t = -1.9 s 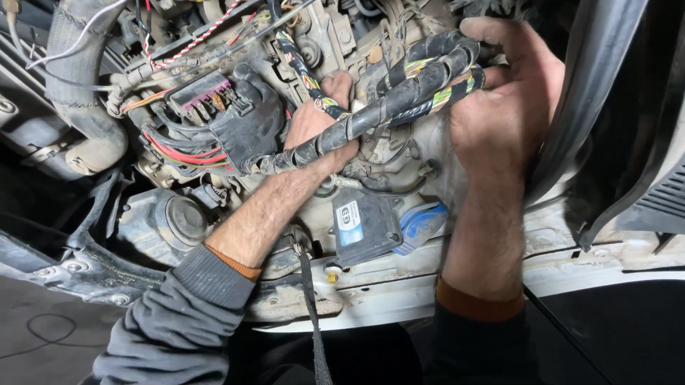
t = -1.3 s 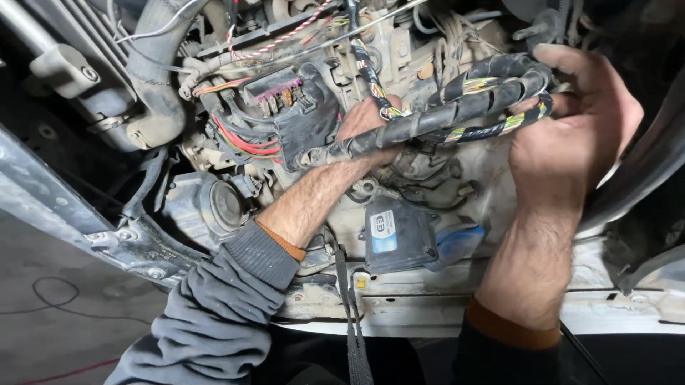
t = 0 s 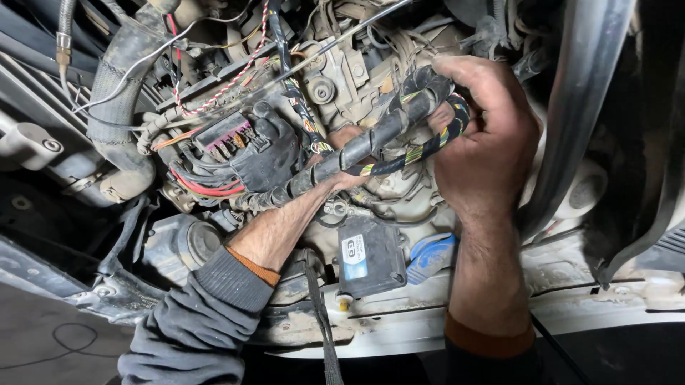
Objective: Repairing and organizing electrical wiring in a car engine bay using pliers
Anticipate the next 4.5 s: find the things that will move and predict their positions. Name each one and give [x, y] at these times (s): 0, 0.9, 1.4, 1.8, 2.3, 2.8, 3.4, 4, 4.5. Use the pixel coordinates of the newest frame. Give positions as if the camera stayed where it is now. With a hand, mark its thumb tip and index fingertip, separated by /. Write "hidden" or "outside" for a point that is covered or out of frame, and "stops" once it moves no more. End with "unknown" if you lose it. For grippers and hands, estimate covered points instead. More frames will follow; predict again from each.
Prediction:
spiral-wrapped black wiring harness: [369, 142] [366, 110] [367, 109] [384, 126] [390, 113] [372, 114] [348, 119] [315, 128] [360, 138]
black control module with white and blue label: [370, 257] [351, 255] [360, 272] [377, 271] [385, 269] [391, 266] [387, 263] [403, 257] [374, 264]
left hand: [371, 149]/[362, 151] [387, 150]/[380, 144] [383, 141]/[375, 145] [392, 152]/[379, 149] [403, 136]/[396, 137] [361, 170]/[357, 163] [373, 166]/[370, 171] [383, 171]/[392, 161] [370, 143]/[369, 143]
right hand: [451, 106]/[445, 57] [398, 260]/[358, 252] [413, 301]/[377, 283] [443, 288]/[405, 275] [462, 287]/[411, 272] [469, 300]/[410, 267] [449, 289]/[401, 268] [445, 278]/[408, 262] [427, 304]/[391, 291]

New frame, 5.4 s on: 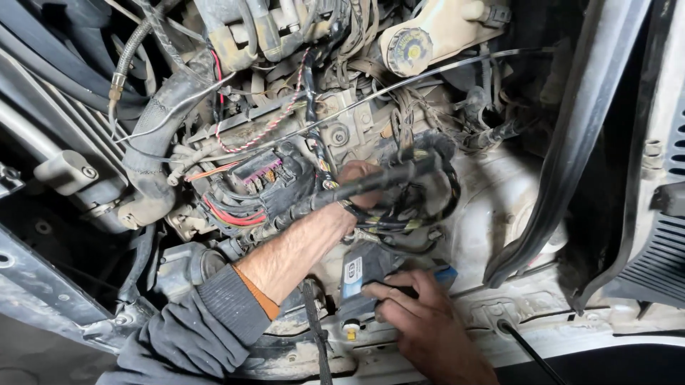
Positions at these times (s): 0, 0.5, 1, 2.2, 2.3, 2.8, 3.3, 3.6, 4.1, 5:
spiral-wrapped black wiring harness: [362, 185] [358, 153] [356, 186] [344, 229] [344, 229] [344, 229] [344, 229] [344, 229] [355, 208] [350, 222]
black control module with white and blue label: [365, 278] [378, 273] [369, 282] [374, 283] [372, 286] [369, 283] [369, 291] stops
left hand: [372, 161]/[368, 161] [375, 178]/[379, 178] [356, 193]/[363, 188] [337, 244]/[331, 254] [335, 248]/[324, 257] [332, 275]/[329, 264] [328, 279]/[326, 267] [335, 268]/[322, 267] [358, 213]/[355, 204] [376, 221]/[371, 214]
right hand: [412, 321]/[390, 316] [426, 323]/[400, 311] [423, 299]/[389, 286] [403, 289]/[383, 270] [404, 289]/[383, 272] [406, 290]/[379, 270] [403, 295]/[375, 276] [396, 301]/[373, 285] [383, 307]/[374, 288] [384, 314]/[366, 288]

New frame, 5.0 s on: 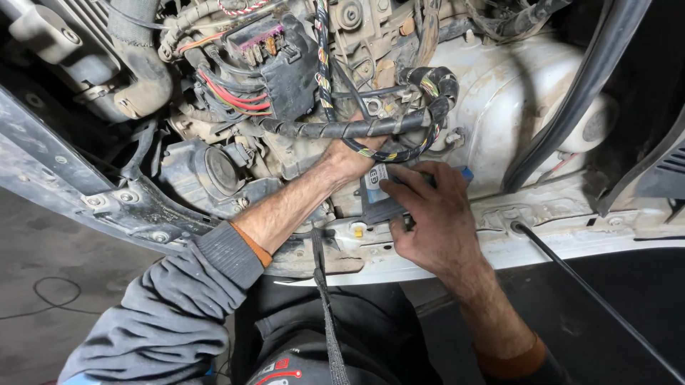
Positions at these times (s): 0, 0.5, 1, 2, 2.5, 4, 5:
spiral-wrapped black wiring harness: [366, 128] [358, 139] [357, 137] [361, 137] [346, 93] [352, 133] [354, 132]
black control module with white and blue label: [385, 191] [386, 193] [385, 190] [391, 191] [403, 185] stops
left hand: [395, 126]/[390, 121] [393, 140]/[391, 137] [385, 140]/[381, 139] [379, 136]/[376, 143] [391, 134]/[400, 128] [398, 148]/[399, 118] [383, 166]/[379, 167]
right hand: [397, 216]/[381, 184] [398, 212]/[381, 179] [399, 211]/[382, 178] [399, 199]/[392, 171] [427, 125]/[417, 111] [396, 115]/[394, 105] [390, 99]/[387, 92]

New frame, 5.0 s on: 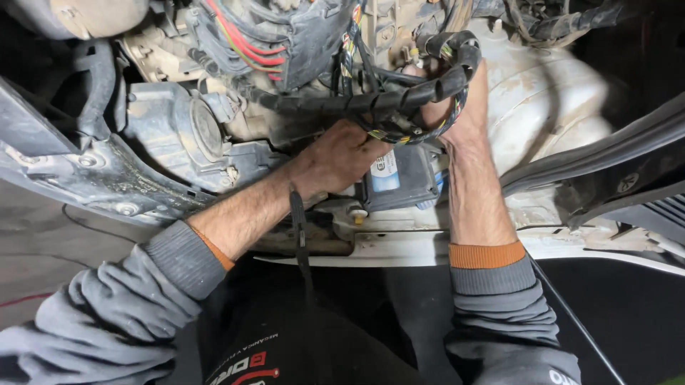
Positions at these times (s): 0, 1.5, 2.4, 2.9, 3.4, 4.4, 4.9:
spiral-wrapped black wiring harness: [369, 104] [371, 64] stops
black cable with grey connector: hidden [328, 108] [331, 98] [329, 88] [333, 86] [336, 100] [337, 134]
left hand: [389, 148]/[382, 148] [308, 136]/[309, 106] [332, 116]/[324, 112] [338, 111]/[311, 115] [342, 107]/[313, 107] [317, 145]/[320, 110] [346, 125]/[339, 128]
right hand: [418, 71]/[415, 60] [489, 71]/[466, 39] [490, 33]/[467, 29] [466, 50]/[449, 29] [466, 14]/[459, 15] [504, 13]/[483, 13] outside

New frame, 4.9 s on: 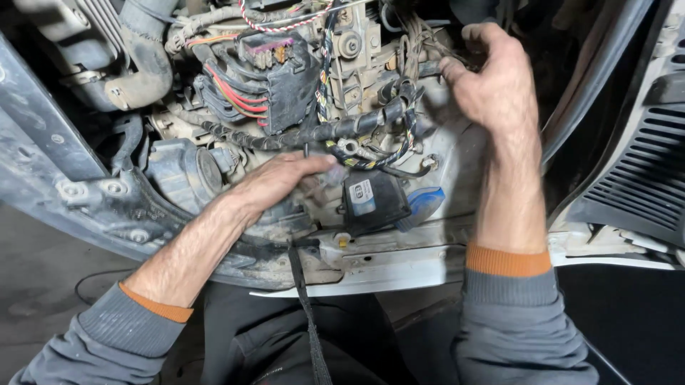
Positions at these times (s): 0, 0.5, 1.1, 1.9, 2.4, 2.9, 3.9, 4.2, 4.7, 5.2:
spiral-wrapped black wiring harness: [337, 130] [337, 130] [337, 130] [354, 80] [352, 94] [357, 100] [364, 100] [367, 96] [372, 95] [374, 90]
black control module with white and blue label: [375, 200] [379, 214] [317, 196] [380, 212] stops
black cable with dark plug: hidden hidden hidden [417, 201] [455, 175] [423, 131] [424, 126] stops
left hand: [332, 161]/[329, 169] [357, 224]/[344, 226] [384, 203]/[355, 207] [395, 173]/[394, 104] [381, 182]/[369, 126] [373, 137]/[369, 125] [372, 129]/[378, 110] [374, 125]/[383, 108] [377, 126]/[383, 111] [379, 127]/[385, 113]
right hand: [439, 69]/[452, 52] [407, 229]/[394, 209] [339, 214]/[334, 196] [416, 210]/[421, 194] [436, 183]/[440, 156] [436, 135]/[420, 131] [428, 142]/[405, 132] [419, 146]/[407, 133] [421, 145]/[404, 128] [420, 143]/[413, 134]

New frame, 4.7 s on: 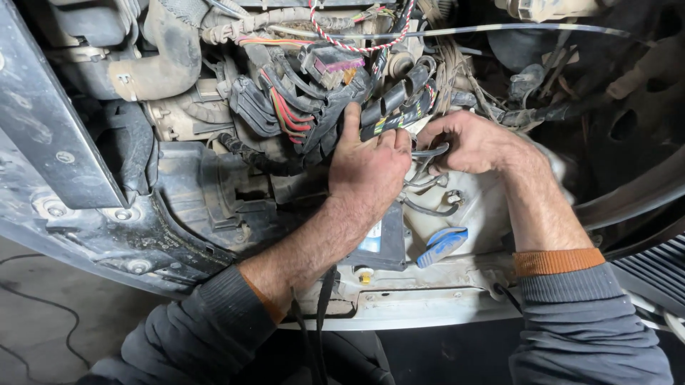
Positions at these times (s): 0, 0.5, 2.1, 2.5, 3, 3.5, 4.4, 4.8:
spiral-wrapped black wiring harness: [383, 105] [386, 99] [363, 139] [366, 132] [369, 135] [364, 139] [345, 178] [412, 179]
black cable with dark plug: [439, 149] [435, 145] [468, 122] [468, 134] [476, 131] [465, 154] [463, 151] [473, 143]
left hand: [389, 143]/[397, 127] [391, 145]/[398, 130] [401, 191]/[388, 186] [409, 194]/[396, 198] [412, 201]/[407, 203] [420, 212]/[415, 213] [394, 202]/[415, 177] [429, 209]/[411, 180]
right hand: [431, 169]/[414, 147] [428, 167]/[420, 153] [471, 123]/[466, 105] [474, 126]/[473, 113] [466, 147]/[480, 119] [447, 163]/[485, 150] [463, 158]/[457, 128] [461, 169]/[457, 127]

